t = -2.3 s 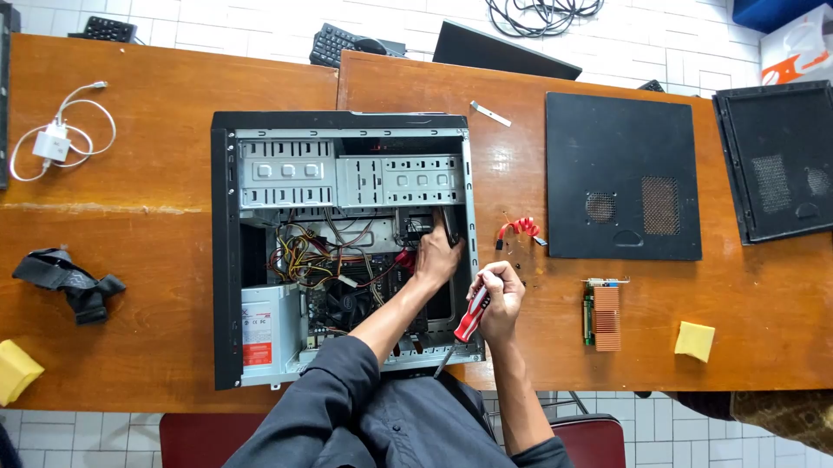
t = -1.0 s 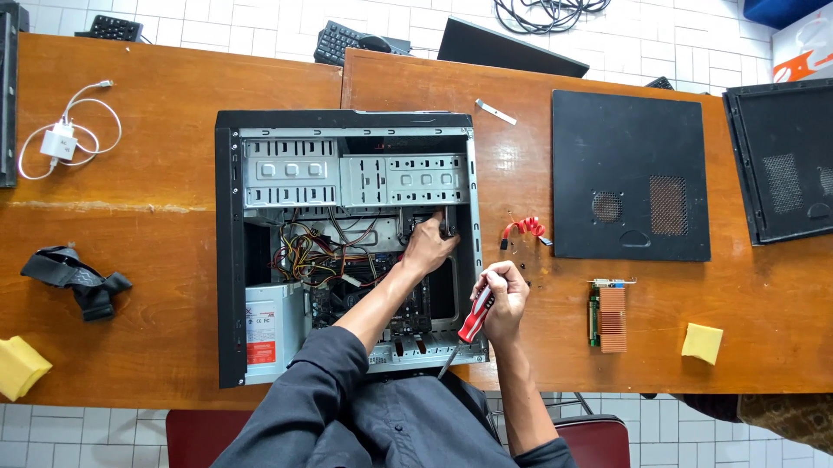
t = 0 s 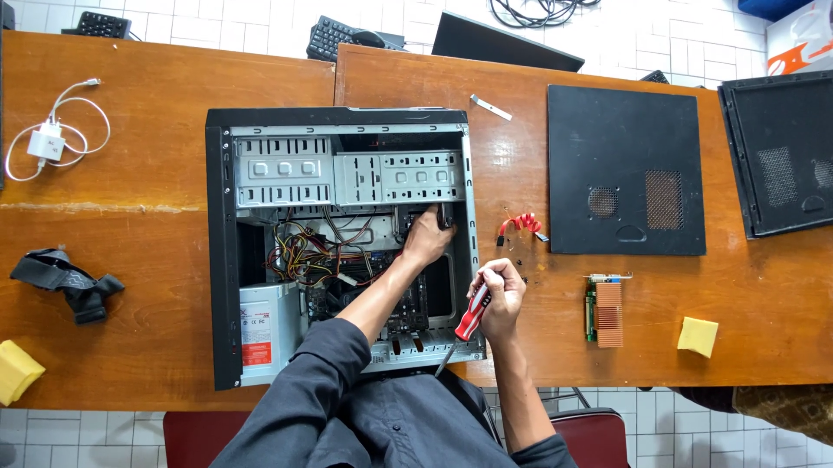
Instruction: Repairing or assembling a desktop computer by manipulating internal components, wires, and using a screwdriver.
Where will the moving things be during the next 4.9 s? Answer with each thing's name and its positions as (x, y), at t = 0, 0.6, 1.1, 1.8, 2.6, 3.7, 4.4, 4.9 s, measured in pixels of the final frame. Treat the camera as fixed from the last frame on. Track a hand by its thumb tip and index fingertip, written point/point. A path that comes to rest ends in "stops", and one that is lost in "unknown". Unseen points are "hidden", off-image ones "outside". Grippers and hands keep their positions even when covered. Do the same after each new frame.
red and white handled screwdriver: (471, 316) (471, 316) (471, 315) (472, 315) (474, 317) (501, 321) (493, 325) (493, 325)
hard drive with green circuit board: (445, 216) (442, 210) (444, 218) (448, 227) (432, 244) (339, 297) (351, 329) (371, 314)
left hand: (455, 228)/(448, 221) (455, 213)/(452, 214) (449, 230)/(443, 217) (460, 244)/(447, 242) (438, 282)/(431, 276) (315, 310)/(320, 318) (333, 338)/(330, 327) (343, 305)/(349, 307)
right hand: (487, 268)/(481, 272) (487, 268)/(481, 272) (488, 267)/(481, 272) (487, 268)/(480, 272) (493, 263)/(487, 271) (489, 310)/(505, 315) (417, 317)/(417, 297) (386, 314)/(391, 302)

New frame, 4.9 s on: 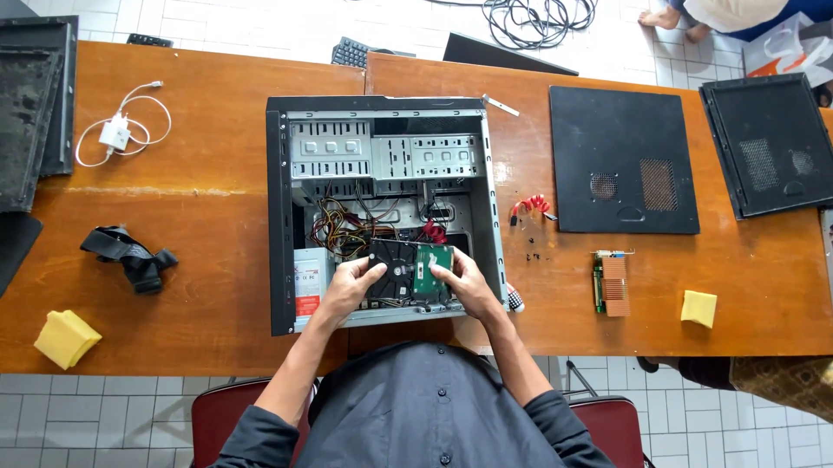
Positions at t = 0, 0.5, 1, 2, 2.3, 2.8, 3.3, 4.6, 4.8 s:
hard drive with green circuit board: (410, 270) (436, 236) (464, 213) (462, 208) (464, 208) (464, 208) (465, 206) stops
left hand: (385, 265)/(389, 268) (365, 217)/(380, 209) (369, 239)/(383, 218) stops
right hand: (426, 266)/(428, 259) (438, 255)/(444, 272) (456, 230)/(466, 227) (447, 224)/(454, 222) (448, 225)/(453, 224) (453, 219)/(461, 221) (453, 221)/(458, 225) (450, 221)/(460, 223) (453, 217)/(464, 218)

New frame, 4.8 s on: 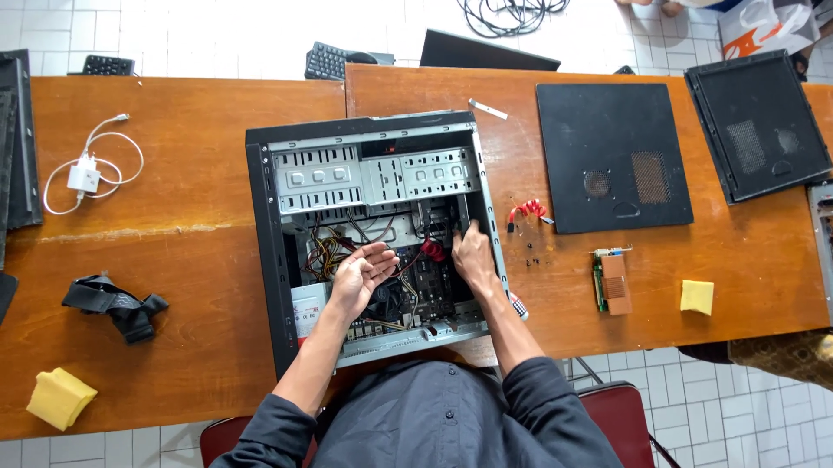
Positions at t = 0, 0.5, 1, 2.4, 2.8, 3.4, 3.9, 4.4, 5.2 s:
right hand: (452, 235)/(462, 234) (450, 217)/(458, 220) (451, 212)/(457, 217) (450, 211)/(456, 216) (450, 211)/(454, 213) (454, 214)/(455, 217) (454, 212)/(458, 213) stops

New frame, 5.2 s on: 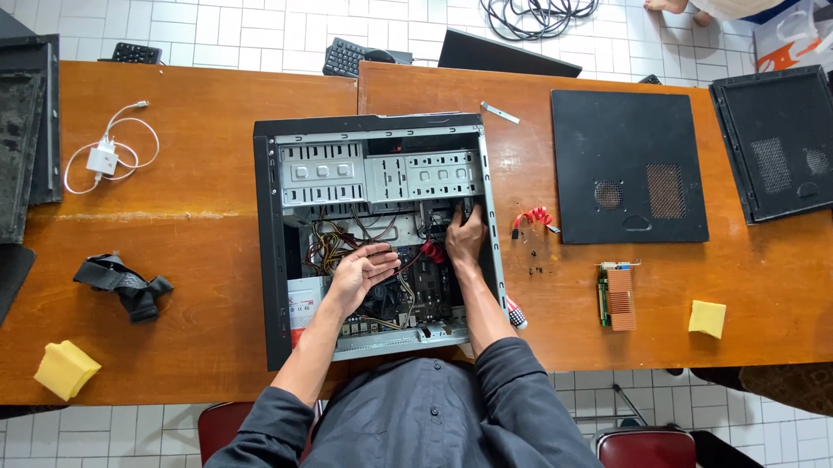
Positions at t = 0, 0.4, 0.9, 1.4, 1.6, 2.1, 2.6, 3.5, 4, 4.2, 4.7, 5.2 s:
hard drive with green circuit board: (467, 209) (466, 209) (464, 209) (465, 216) (464, 214) (466, 215) (465, 215) (467, 218) (465, 232) (473, 238) (428, 277) (415, 270)
left hand: (372, 270)/(388, 245) (372, 270)/(388, 246) (372, 270)/(387, 245) (373, 269)/(388, 245) (372, 268)/(388, 245) (372, 268)/(387, 245) (373, 269)/(387, 245) (373, 270)/(390, 245) (378, 264)/(394, 246) (380, 258)/(395, 247) (383, 244)/(429, 249) (391, 242)/(441, 254)
right hand: (452, 210)/(458, 210) (458, 204)/(469, 199) (456, 211)/(468, 200) (457, 222)/(468, 211) (454, 207)/(471, 197) (460, 215)/(470, 210) (456, 217)/(476, 198) (454, 234)/(459, 238) (459, 261)/(467, 262) (465, 266)/(472, 268) (451, 289)/(444, 296) (432, 292)/(425, 281)

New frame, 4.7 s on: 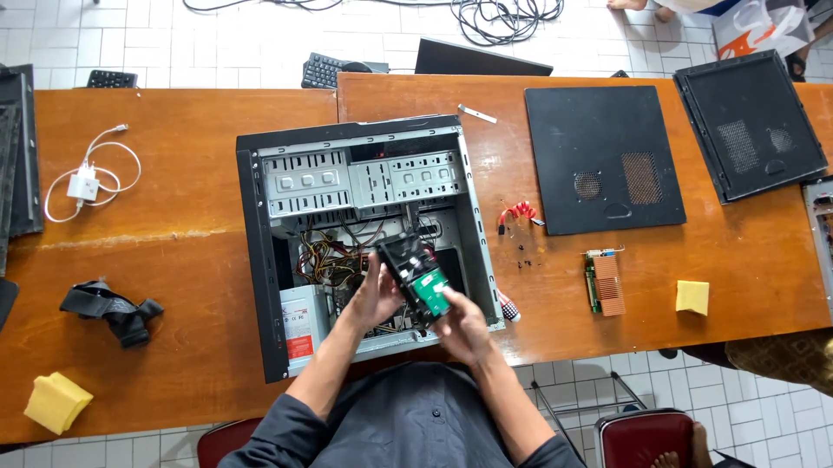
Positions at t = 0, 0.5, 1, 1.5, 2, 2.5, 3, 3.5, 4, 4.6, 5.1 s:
hard drive with green circuit board: (416, 277) (406, 271) (431, 257) (450, 242) (451, 235) (446, 228) (448, 225) (447, 219) stops
left hand: (370, 247)/(416, 250) (378, 245)/(428, 254) (430, 252)/(428, 254) (404, 271)/(409, 267) (402, 272)/(407, 271) (401, 269)/(406, 268) (400, 267)/(404, 268) (400, 267)/(404, 270) (400, 266)/(404, 269) (403, 268)/(407, 267) (394, 277)/(407, 273)
right hand: (441, 287)/(434, 294) (422, 291)/(415, 282) (425, 284)/(433, 298) (442, 270)/(445, 283) (440, 264)/(441, 277) (437, 247)/(438, 259) (435, 237)/(435, 248) (443, 221)/(442, 228) (444, 215)/(444, 222) stops

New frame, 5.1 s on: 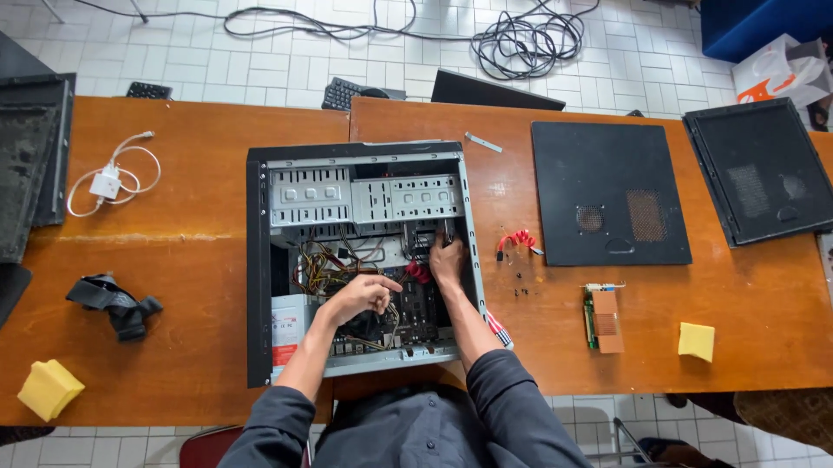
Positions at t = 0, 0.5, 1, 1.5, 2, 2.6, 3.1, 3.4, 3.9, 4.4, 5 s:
left hand: (386, 291)/(400, 288) (378, 287)/(402, 276) (389, 281)/(402, 258) (408, 294)/(416, 276) (404, 287)/(415, 273) (420, 275)/(423, 262) (442, 250)/(425, 228) (446, 244)/(431, 221) (450, 237)/(440, 219) stops
right hand: (444, 232)/(443, 241) (440, 233)/(449, 233) (423, 295)/(438, 270) (404, 307)/(406, 306) (406, 309)/(404, 305) (425, 296)/(421, 289) (437, 290)/(437, 282) (436, 288)/(437, 281) (449, 251)/(448, 245) (451, 185)/(451, 182) (455, 183)/(451, 182)

